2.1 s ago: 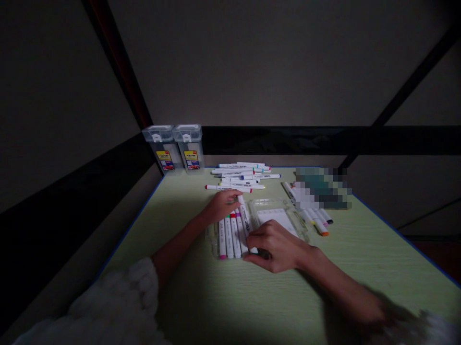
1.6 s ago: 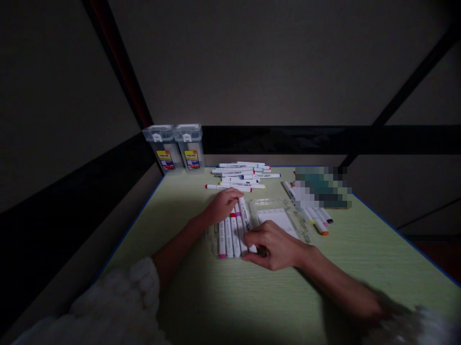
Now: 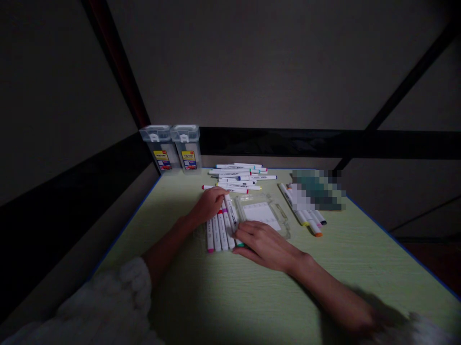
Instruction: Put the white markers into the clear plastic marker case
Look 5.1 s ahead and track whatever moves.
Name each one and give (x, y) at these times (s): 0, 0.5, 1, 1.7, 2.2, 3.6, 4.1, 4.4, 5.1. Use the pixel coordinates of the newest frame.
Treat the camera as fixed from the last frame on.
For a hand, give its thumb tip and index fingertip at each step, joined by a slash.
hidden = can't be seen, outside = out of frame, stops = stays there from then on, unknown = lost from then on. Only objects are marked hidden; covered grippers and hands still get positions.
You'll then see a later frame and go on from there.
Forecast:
white marker with green caps: (233, 217) (233, 215) (235, 213) (242, 202) (248, 201) (286, 201) (285, 201) (285, 202) (288, 205)
left hand: (222, 196)/(232, 194) (223, 195)/(232, 194) (226, 196)/(235, 193) (221, 189)/(227, 179) (226, 190)/(233, 181) (228, 193)/(234, 188) (229, 193)/(235, 190) (228, 193)/(233, 191) (207, 188)/(214, 181)
right hand: (233, 252)/(237, 245) (234, 250)/(231, 237) (236, 246)/(233, 236) (253, 219)/(249, 209) (256, 215)/(263, 220) (288, 208)/(297, 214) (287, 208)/(299, 215) (288, 208)/(298, 215) (261, 224)/(265, 231)

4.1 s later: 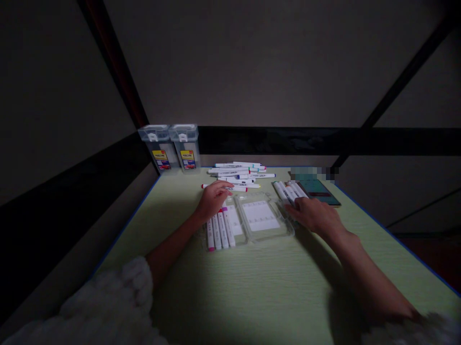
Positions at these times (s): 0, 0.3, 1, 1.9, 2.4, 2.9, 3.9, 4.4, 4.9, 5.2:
white marker with red caps: (229, 188) (229, 188) (226, 189) (225, 191) (225, 192) (228, 190) (239, 200) (235, 204) (235, 207) (235, 210)
left hand: (229, 192)/(234, 188) (228, 191)/(233, 189) (207, 187)/(213, 181) (209, 194)/(211, 189) (211, 194)/(211, 192) (215, 190)/(214, 188) (223, 185)/(218, 185) (226, 183)/(225, 185) (227, 185)/(227, 181) (230, 188)/(223, 187)
right hand: (286, 206)/(298, 213) (287, 206)/(297, 212) (261, 222)/(265, 228) (260, 224)/(265, 230) (261, 225)/(265, 229) (260, 224)/(265, 229) (260, 216)/(265, 216) (252, 230)/(258, 235) (246, 238)/(252, 238) (242, 249)/(244, 242)

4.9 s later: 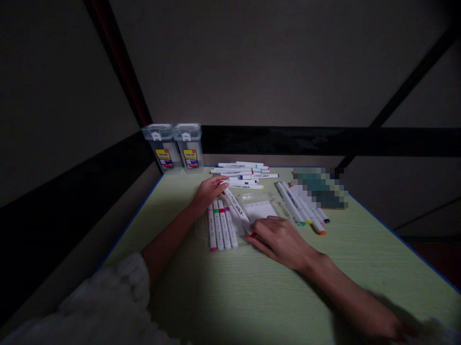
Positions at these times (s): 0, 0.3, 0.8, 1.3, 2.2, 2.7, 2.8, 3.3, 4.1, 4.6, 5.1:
white marker with red caps: (237, 207) (236, 210) (237, 211) (236, 214) (236, 218) (236, 217) (236, 217) (235, 216) (232, 216) stops
left hand: (229, 185)/(229, 181) (232, 188)/(225, 186) (232, 189)/(227, 188) (229, 190)/(230, 189) (231, 195)/(231, 194) (230, 195)/(231, 194) (230, 195)/(231, 194) (231, 195)/(231, 194) (227, 194)/(227, 193) stops
right hand: (248, 238)/(254, 238) (244, 249)/(246, 242) (243, 253)/(241, 243) (241, 251)/(236, 235) (239, 252)/(235, 231) (239, 249)/(236, 231) (238, 249)/(236, 231) (238, 248)/(235, 232) (237, 248)/(234, 228) stops

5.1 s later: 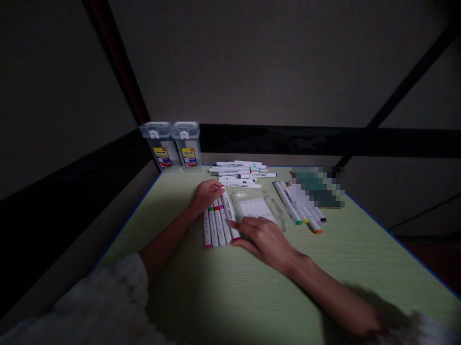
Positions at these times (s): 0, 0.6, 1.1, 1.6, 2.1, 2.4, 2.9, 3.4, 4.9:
white marker with red caps: (230, 213) (230, 206) (233, 206) (254, 196) (263, 198) (262, 192) (278, 190) (263, 188) (238, 196)
left hand: (224, 191)/(224, 189) (226, 183)/(225, 181) (227, 183)/(224, 180) (226, 188)/(224, 182) (227, 191)/(226, 187) (228, 192)/(227, 188) (228, 192)/(227, 190) (228, 190)/(227, 185) (227, 179)/(224, 179)
right hand: (233, 244)/(230, 225) (233, 240)/(226, 220) (238, 239)/(235, 236) (246, 226)/(247, 228) (253, 220)/(250, 219) (257, 217)/(251, 214) (272, 211)/(266, 210) (267, 215)/(257, 213) (259, 222)/(250, 211)

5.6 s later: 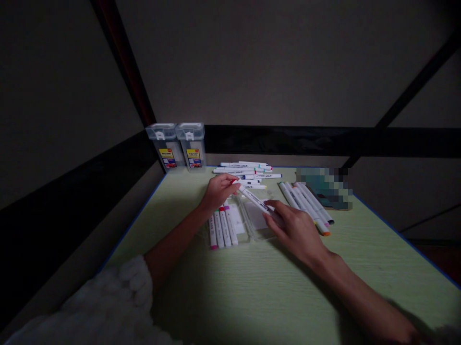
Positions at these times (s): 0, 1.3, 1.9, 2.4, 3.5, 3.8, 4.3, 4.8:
white marker with red caps: (254, 199) (299, 190) (314, 202) (314, 205) (311, 206) stops
left hand: (242, 186)/(241, 182) (266, 209)/(262, 211) (248, 196)/(248, 197) (245, 193)/(244, 194) (225, 192)/(227, 184) (225, 194)/(228, 185) (233, 199)/(232, 186) (235, 202)/(234, 189)
right hand: (268, 215)/(263, 206) (297, 187)/(286, 185) (309, 197)/(312, 192) (307, 201)/(309, 199) stops

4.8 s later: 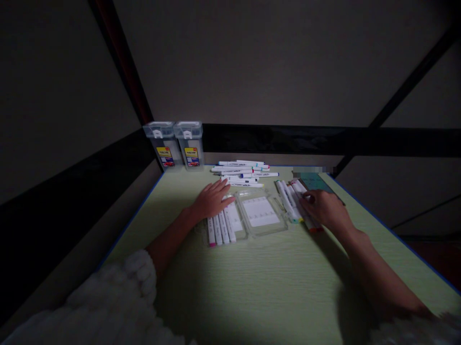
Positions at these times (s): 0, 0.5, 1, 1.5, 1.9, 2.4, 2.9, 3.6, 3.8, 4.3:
left hand: (233, 200)/(232, 187) (227, 197)/(226, 185) (227, 197)/(226, 184) (227, 197)/(228, 187) (228, 197)/(231, 189) (227, 197)/(231, 188) (227, 197)/(231, 189) (226, 197)/(226, 189) (225, 196)/(222, 189) (219, 190)/(218, 192)

